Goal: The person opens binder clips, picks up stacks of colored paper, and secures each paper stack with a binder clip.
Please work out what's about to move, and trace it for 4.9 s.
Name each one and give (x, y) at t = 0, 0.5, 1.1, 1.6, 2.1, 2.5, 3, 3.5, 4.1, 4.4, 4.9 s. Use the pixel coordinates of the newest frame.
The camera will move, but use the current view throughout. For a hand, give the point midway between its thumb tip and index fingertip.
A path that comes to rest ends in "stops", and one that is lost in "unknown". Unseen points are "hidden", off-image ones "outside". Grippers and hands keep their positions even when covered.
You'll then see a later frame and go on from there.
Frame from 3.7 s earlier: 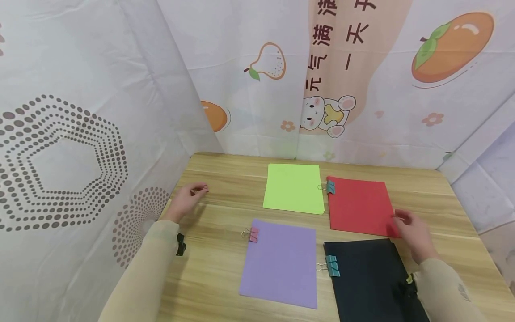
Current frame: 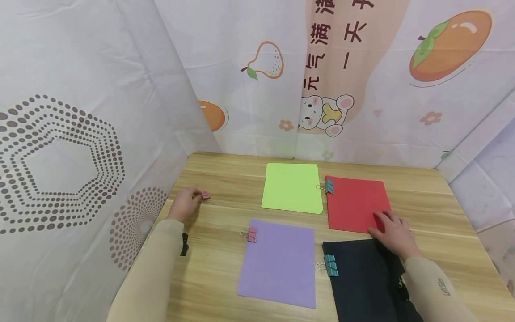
left hand: (197, 197) (197, 196) (194, 198) (195, 201) (197, 206) stops

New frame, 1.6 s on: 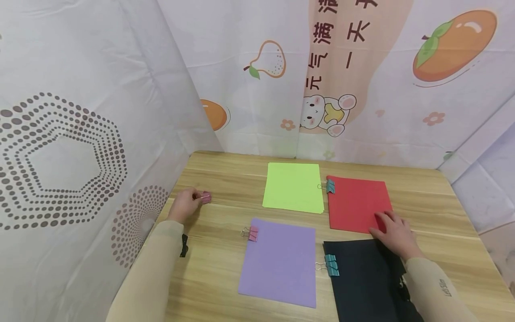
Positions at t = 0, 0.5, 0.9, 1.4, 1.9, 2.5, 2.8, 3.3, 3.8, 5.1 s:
left hand: (197, 199) (198, 205) (199, 206) (197, 202) (198, 200) (199, 201) (200, 202) (200, 203) (201, 206) (202, 210)

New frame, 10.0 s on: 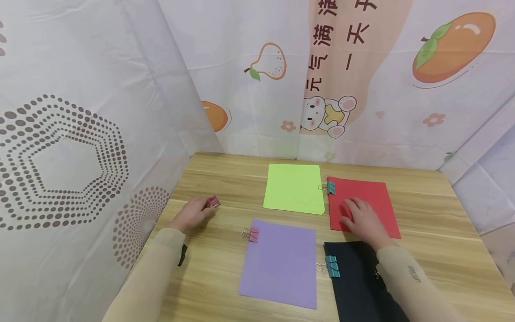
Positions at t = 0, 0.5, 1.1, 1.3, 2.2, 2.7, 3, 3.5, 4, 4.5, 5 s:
right hand: (343, 213) (323, 216) (314, 215) (314, 215) (315, 221) (316, 213) (315, 210) (309, 213) stops

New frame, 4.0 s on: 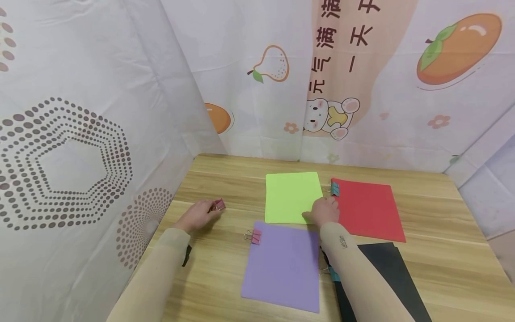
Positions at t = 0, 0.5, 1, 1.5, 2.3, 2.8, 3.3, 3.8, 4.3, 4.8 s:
pink binder clip: (220, 205) (220, 205) (221, 205) (220, 206) (220, 205) (220, 206) (222, 205) (225, 204) (230, 205) (236, 203)
lime green paper stack: (294, 198) (294, 200) (292, 198) (290, 198) (291, 200) (295, 198) (298, 195) (299, 192) stops
left hand: (214, 214) (215, 214) (217, 213) (217, 213) (216, 214) (215, 214) (217, 214) (221, 213) (226, 211) (231, 210)
right hand: (312, 214) (312, 215) (311, 214) (309, 217) (318, 213) (323, 207) (322, 201) (324, 202) stops

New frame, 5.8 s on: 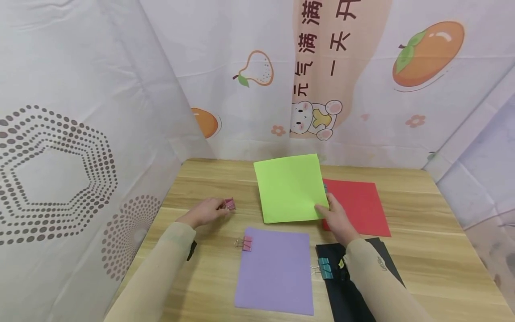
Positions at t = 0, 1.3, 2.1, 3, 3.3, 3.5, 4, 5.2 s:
pink binder clip: (229, 204) (236, 201) (244, 200) (251, 203) (251, 205) (253, 206) (256, 207) (256, 197)
left hand: (223, 213) (231, 211) (241, 209) (248, 212) (248, 214) (249, 215) (253, 215) (252, 198)
right hand: (316, 201) (317, 202) (315, 203) (314, 203) (314, 204) (313, 205) (311, 205) (308, 211)

